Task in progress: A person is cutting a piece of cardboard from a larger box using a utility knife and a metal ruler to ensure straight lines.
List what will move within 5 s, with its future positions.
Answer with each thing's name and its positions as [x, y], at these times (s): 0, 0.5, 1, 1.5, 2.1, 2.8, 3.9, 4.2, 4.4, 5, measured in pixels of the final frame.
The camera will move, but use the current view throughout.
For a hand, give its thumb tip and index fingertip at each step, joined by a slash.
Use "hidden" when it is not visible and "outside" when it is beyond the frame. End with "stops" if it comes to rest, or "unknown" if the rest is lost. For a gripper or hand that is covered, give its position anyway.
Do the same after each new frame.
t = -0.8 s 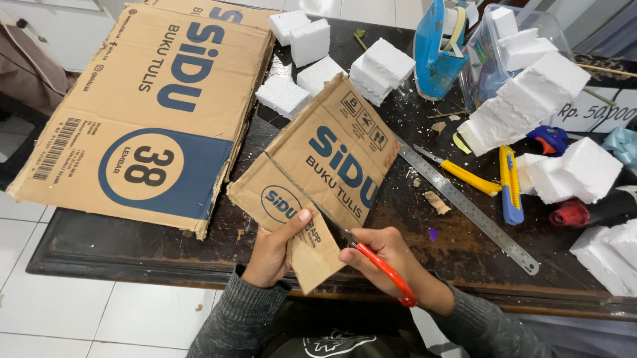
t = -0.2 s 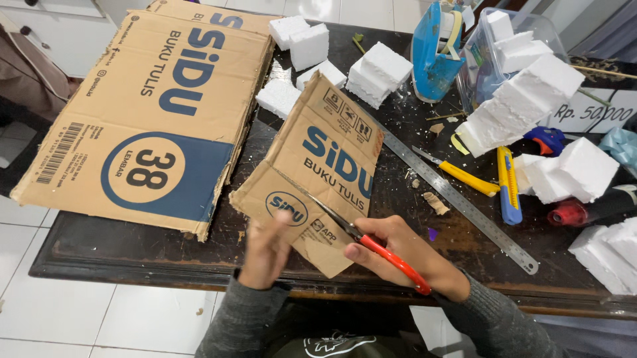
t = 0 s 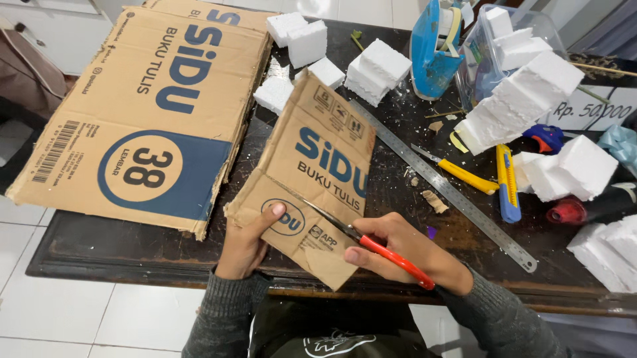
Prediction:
red-handled scissors: [364, 242] [359, 239] [355, 237] [357, 231] [432, 147] [448, 152] [427, 148] [427, 152] [413, 136] [300, 153]
square SiDU cardboard piece: [326, 149] [338, 150] [337, 151] [342, 155] [347, 173] [347, 173] [344, 174] [351, 215] [356, 222] [371, 233]
cardboard strip with oval logo: [294, 227] [295, 230] [295, 229] [291, 228] [318, 157] [326, 86] [217, 76] stops
left hand: [285, 208]/[276, 185] [286, 207]/[282, 188] [286, 209]/[283, 191] [273, 209]/[269, 176] [293, 150]/[271, 118] [300, 114]/[287, 106] [326, 190]/[300, 137] [315, 229]/[273, 191] [329, 223]/[307, 165] [364, 278]/[324, 235]
right hand: [346, 254]/[376, 263] [337, 245]/[364, 262] [332, 245]/[361, 259] [339, 242]/[357, 264] [418, 160]/[435, 145] [354, 116]/[356, 129] [407, 169]/[423, 141] [413, 182]/[420, 142] [402, 176]/[403, 131] [315, 176]/[293, 153]

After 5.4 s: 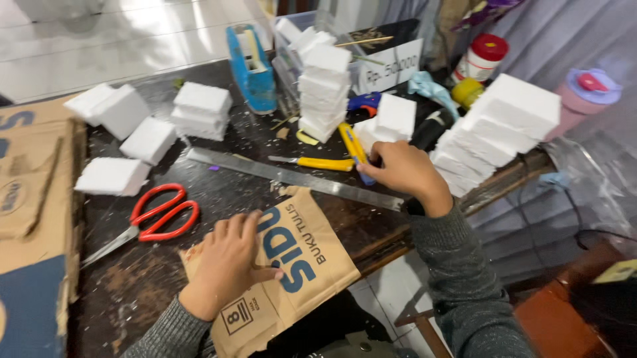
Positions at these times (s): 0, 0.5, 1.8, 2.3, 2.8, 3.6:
square SiDU cardboard piece: [274, 268] [285, 227] [297, 231] stops
tall stack of foam blocks: [323, 92] [323, 92] [335, 98] [297, 90] [266, 94] [257, 95]
short stack of foam blocks: [388, 122] [393, 139] [391, 133] stops
left hand: [285, 283]/[256, 220] [256, 209]/[267, 208] [345, 83]/[317, 65] [304, 71]/[285, 61] [273, 74]/[257, 70] [251, 79]/[217, 80]
right hand: [361, 171]/[380, 173] [377, 149]/[390, 111] [329, 145]/[359, 108] [301, 140]/[322, 96] [275, 143]/[293, 97] [327, 124]/[331, 112]

